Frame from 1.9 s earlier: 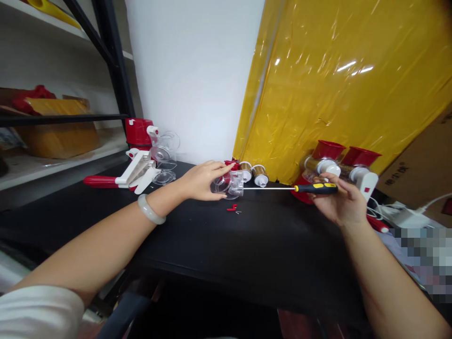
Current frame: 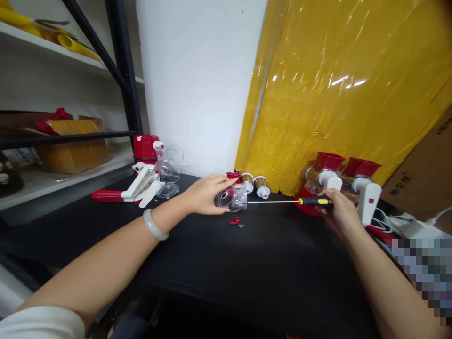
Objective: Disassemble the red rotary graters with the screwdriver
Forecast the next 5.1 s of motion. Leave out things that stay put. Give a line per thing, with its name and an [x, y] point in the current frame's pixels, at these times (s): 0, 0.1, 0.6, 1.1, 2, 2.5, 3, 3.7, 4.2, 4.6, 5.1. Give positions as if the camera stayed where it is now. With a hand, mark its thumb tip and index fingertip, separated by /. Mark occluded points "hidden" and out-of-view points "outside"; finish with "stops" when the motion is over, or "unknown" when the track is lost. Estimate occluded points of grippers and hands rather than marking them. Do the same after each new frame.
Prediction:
left hand: [228, 210]/[239, 180] [229, 211]/[239, 183] [229, 213]/[238, 189] stops
right hand: [323, 194]/[322, 197] [328, 194]/[328, 196] [332, 193]/[332, 194] [331, 193]/[332, 194] [326, 188]/[325, 197] [326, 188]/[322, 195] [329, 187]/[323, 201] [328, 191]/[320, 192] [331, 197]/[330, 189] [326, 189]/[324, 194] [330, 188]/[322, 196]

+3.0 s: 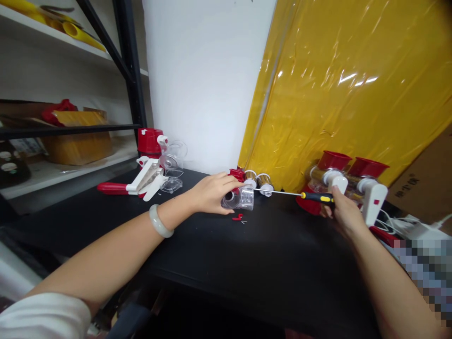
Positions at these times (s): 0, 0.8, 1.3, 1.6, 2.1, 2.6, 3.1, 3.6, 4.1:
left hand: [233, 210]/[245, 187] [231, 208]/[243, 185] [233, 208]/[244, 186] [232, 208]/[244, 186] [232, 208]/[244, 186] [233, 207]/[244, 183] [231, 204]/[250, 195] stops
right hand: [334, 187]/[327, 200] [334, 191]/[324, 191] [336, 197]/[335, 189] [332, 188]/[329, 193] [335, 187]/[327, 195] [336, 186]/[324, 195] [327, 192]/[328, 190] [329, 192]/[328, 194] [330, 191]/[330, 193]

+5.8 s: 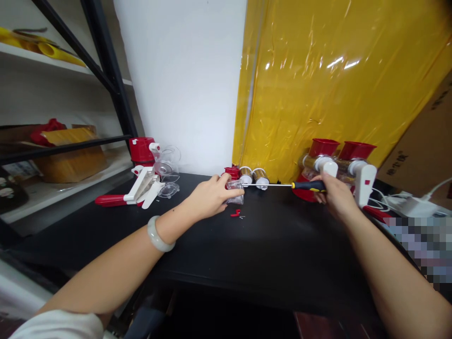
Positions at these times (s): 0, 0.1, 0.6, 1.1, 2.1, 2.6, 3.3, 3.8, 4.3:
yellow and black screwdriver: [297, 186] [298, 183] [298, 182] [298, 183] [308, 182] [309, 185] [298, 194] [302, 192] [303, 192]
left hand: [224, 203]/[242, 191] [225, 203]/[242, 191] [225, 203]/[242, 191] [225, 203]/[242, 191] [225, 203]/[242, 191] [225, 197]/[237, 176] [227, 195]/[234, 171] [246, 207]/[238, 200] [244, 212]/[238, 212]
right hand: [325, 170]/[314, 181] [316, 179]/[317, 177] [319, 181]/[320, 177] [317, 177]/[318, 179] [330, 178]/[332, 176] [331, 180]/[332, 178] [315, 183]/[316, 185] [320, 182]/[320, 183] [321, 181]/[321, 183]

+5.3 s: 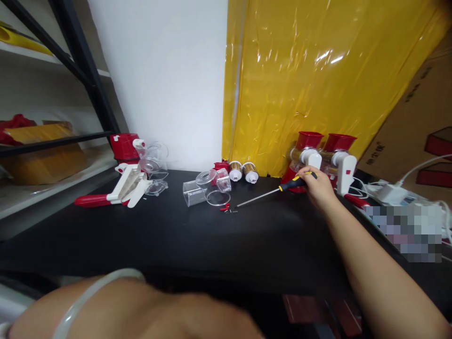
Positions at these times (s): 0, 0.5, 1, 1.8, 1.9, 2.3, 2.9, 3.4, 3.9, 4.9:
yellow and black screwdriver: [285, 186] [284, 187] [286, 192] [289, 179] [289, 177] [287, 177] [285, 180] [282, 182] stops
right hand: [300, 176]/[300, 177] [300, 176]/[300, 177] [299, 178]/[299, 180] [308, 172]/[308, 173] [307, 172]/[307, 173] [305, 172]/[304, 173] [302, 173]/[302, 175] [299, 175]/[298, 177] [296, 170]/[296, 180] [299, 178]/[296, 174]

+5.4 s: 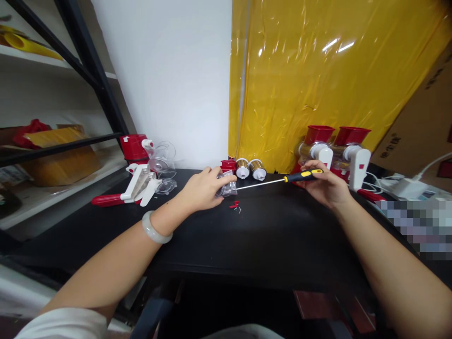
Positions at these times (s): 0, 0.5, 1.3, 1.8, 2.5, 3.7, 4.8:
yellow and black screwdriver: [290, 178] [287, 176] [282, 176] [282, 174] [284, 173] stops
right hand: [315, 169]/[310, 166] [307, 168]/[305, 166] [301, 159]/[296, 169] [293, 165]/[296, 163] [298, 160]/[299, 167] [303, 161]/[305, 161] [301, 160]/[304, 163]

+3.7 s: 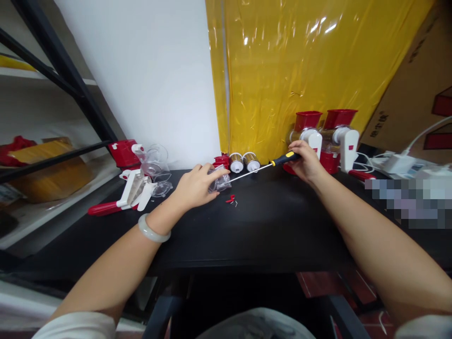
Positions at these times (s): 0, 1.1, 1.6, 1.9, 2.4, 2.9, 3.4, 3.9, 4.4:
right hand: [291, 149]/[294, 149] [289, 149]/[292, 151] [288, 146]/[291, 151] [298, 141]/[293, 150] [296, 144]/[293, 146] [292, 151]/[294, 147] [291, 152]/[294, 146] [291, 148]/[293, 149] [290, 147]/[293, 149]

